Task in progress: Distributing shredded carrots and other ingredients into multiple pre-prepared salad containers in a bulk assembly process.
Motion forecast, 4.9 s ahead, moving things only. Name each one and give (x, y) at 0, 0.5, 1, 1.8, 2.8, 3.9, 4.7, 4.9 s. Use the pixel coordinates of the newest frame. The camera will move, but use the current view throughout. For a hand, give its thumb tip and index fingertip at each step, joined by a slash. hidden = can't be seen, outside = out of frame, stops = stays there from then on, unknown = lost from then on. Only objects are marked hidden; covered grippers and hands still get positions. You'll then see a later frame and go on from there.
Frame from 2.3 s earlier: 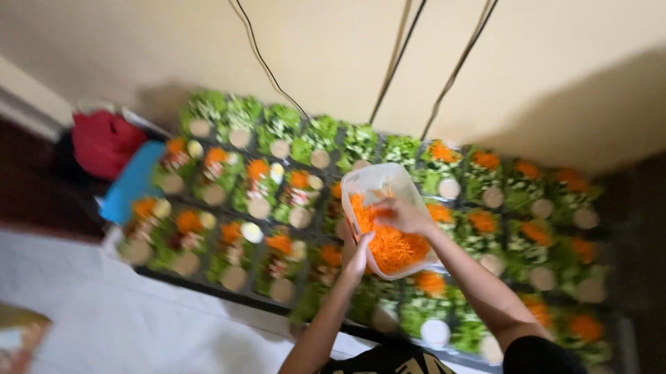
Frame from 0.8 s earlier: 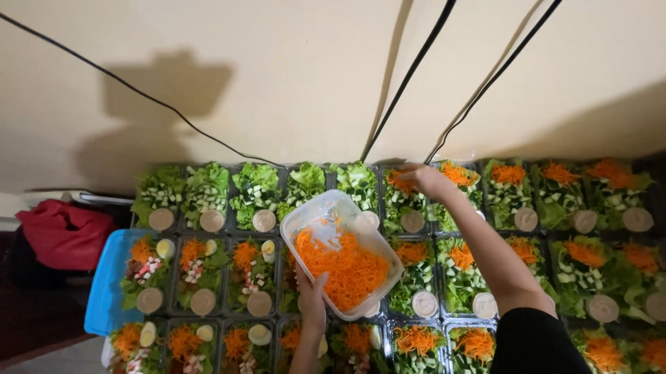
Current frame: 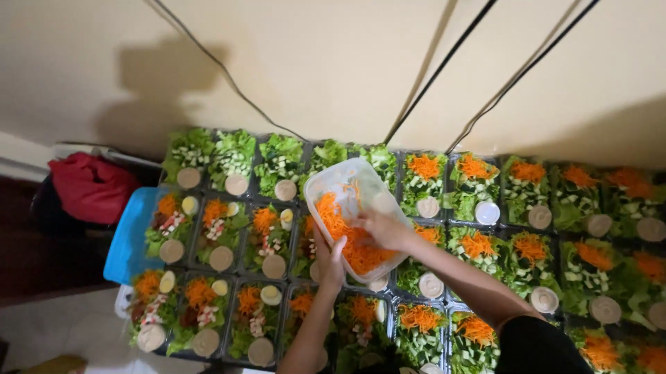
clear plastic tub of shredded carrots: (359, 220) (342, 213) (310, 216) (325, 220) (286, 233) (288, 226) (281, 226) (265, 227)
left hand: (349, 228)/(314, 214) (327, 227)/(299, 219) (292, 232)/(270, 225) (316, 231)/(282, 218) (268, 250)/(247, 244) (275, 238)/(249, 232) (271, 240)/(244, 236) (252, 242)/(230, 240)
right hand: (353, 245)/(347, 228) (353, 205)/(342, 197) (366, 157)/(357, 153) (322, 209)/(312, 196) (319, 152)/(307, 152) (290, 227)/(283, 221) (294, 242)/(284, 236) (273, 189)/(264, 182)

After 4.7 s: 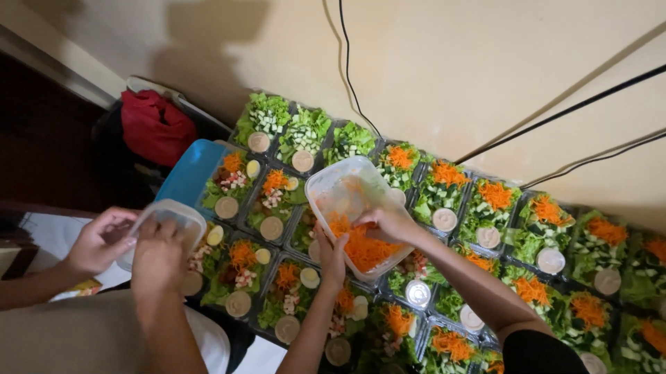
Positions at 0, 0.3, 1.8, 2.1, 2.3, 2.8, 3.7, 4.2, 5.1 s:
clear plastic tub of shredded carrots: (359, 217) (340, 213) (296, 198) (292, 211) (289, 216) (228, 169) (182, 142) (201, 128) (169, 113)
left hand: (350, 228)/(317, 216) (328, 224)/(299, 216) (280, 209)/(257, 205) (279, 223)/(252, 216) (273, 219)/(250, 209) (209, 177)/(197, 166) (156, 148)/(160, 138) (181, 134)/(177, 128) (152, 116)/(149, 116)
right hand: (361, 235)/(352, 226) (355, 177)/(347, 169) (324, 228)/(315, 217) (318, 220)/(303, 219) (298, 223)/(283, 222) (263, 136)/(246, 125) (276, 110)/(279, 108) (239, 131)/(233, 130) (202, 150)/(200, 145)

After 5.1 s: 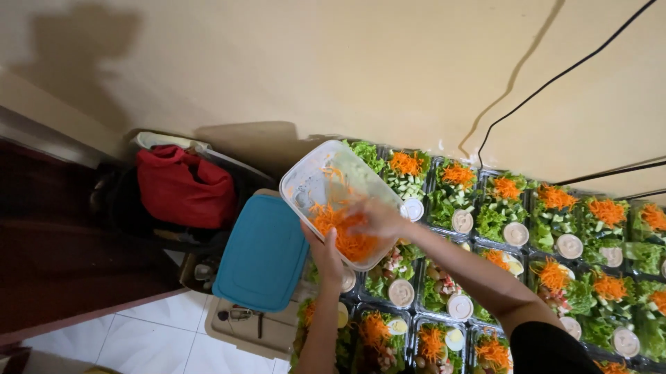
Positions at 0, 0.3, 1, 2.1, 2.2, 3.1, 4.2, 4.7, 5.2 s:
clear plastic tub of shredded carrots: (341, 205) (338, 202) (303, 216) (319, 217) (334, 223) (302, 228) (314, 286) (314, 355) outside
left hand: (336, 216)/(301, 208) (331, 210)/(296, 205) (288, 238)/(267, 223) (309, 232)/(280, 217) (328, 239)/(292, 225) (290, 252)/(267, 239) (318, 305)/(266, 286) outside/(257, 364) outside
right hand: (350, 232)/(342, 225) (353, 211)/(344, 202) (340, 152)/(337, 153) (336, 183)/(338, 184) (333, 247)/(325, 236) (358, 148)/(352, 145) (337, 287)/(335, 291) (317, 366)/(309, 370) outside

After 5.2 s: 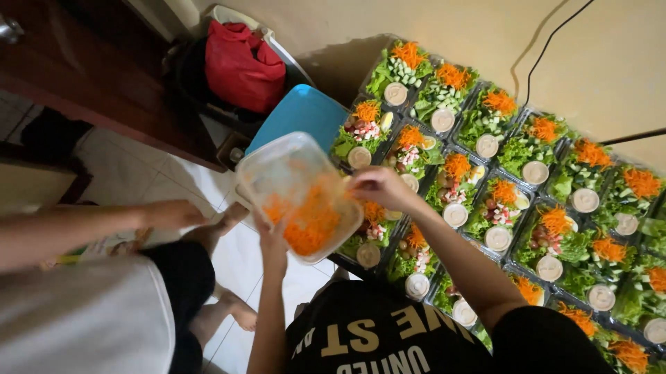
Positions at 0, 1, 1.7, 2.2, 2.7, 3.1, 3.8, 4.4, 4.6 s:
clear plastic tub of shredded carrots: (299, 196) (312, 201) (279, 203) (256, 208) (250, 195) (260, 179) (330, 128) (339, 135) (315, 140)
left hand: (287, 209)/(254, 201) (296, 218)/(266, 203) (266, 222)/(237, 213) (243, 214)/(212, 211) (232, 214)/(216, 200) (243, 196)/(228, 182) (317, 136)/(287, 121) (330, 142)/(301, 123) (298, 148)/(275, 131)
right hand: (350, 196)/(347, 191) (316, 253)/(308, 239) (300, 230)/(292, 232) (326, 181)/(318, 180) (326, 176)/(324, 181) (369, 107)/(359, 111) (328, 172)/(319, 169) (395, 125)/(387, 113) (381, 102)/(374, 100)

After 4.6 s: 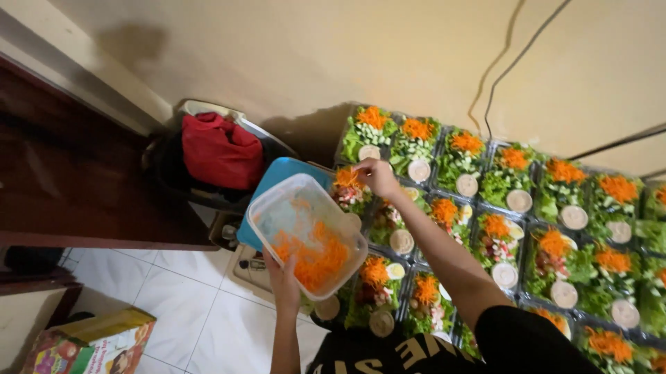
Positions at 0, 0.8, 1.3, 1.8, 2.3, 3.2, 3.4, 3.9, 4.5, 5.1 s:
clear plastic tub of shredded carrots: (307, 236) (297, 238) (323, 238) (384, 239) (393, 235) (429, 266) (441, 293) (408, 356) outside (505, 365)
left hand: (292, 250)/(266, 234) (282, 257)/(261, 239) (318, 246)/(283, 229) (376, 251)/(345, 228) (379, 248)/(349, 229) (420, 282)/(382, 256) (436, 309)/(393, 279) outside/(367, 364) outside outside/(452, 356)
right hand: (361, 175)/(353, 175) (386, 183)/(383, 183) (395, 201)/(391, 198) (376, 266)/(372, 266) (463, 219)/(461, 217) (419, 300)/(409, 294) (440, 318)/(426, 316) (457, 311)/(449, 303) (458, 323)/(449, 322) outside

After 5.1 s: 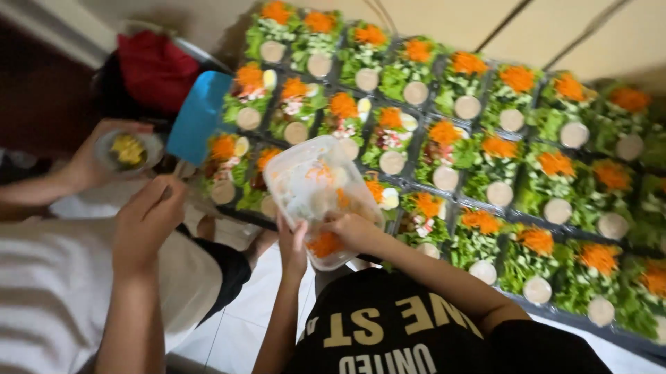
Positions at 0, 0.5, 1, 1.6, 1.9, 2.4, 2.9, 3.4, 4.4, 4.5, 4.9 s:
clear plastic tub of shredded carrots: (322, 202) (326, 209) (309, 221) (302, 232) (308, 228) (367, 215) (416, 208) (452, 205) (420, 187) (417, 190) (408, 193)
left hand: (308, 213)/(279, 197) (314, 225)/(284, 211) (293, 241)/(269, 223) (287, 252)/(267, 234) (293, 250)/(270, 231) (353, 224)/(325, 204) (400, 212)/(375, 184) (437, 203)/(413, 174) (398, 196)/(377, 169) (397, 197)/(375, 171) (389, 203)/(367, 179)
right hand: (329, 244)/(321, 233) (331, 243)/(321, 237) (369, 178)/(363, 177) (371, 179)/(372, 184) (368, 187)/(371, 196) (347, 255)/(343, 224) (408, 234)/(407, 241) (490, 210)/(485, 198) (525, 142)/(519, 142) (535, 139)/(529, 141) (556, 152)/(551, 151)

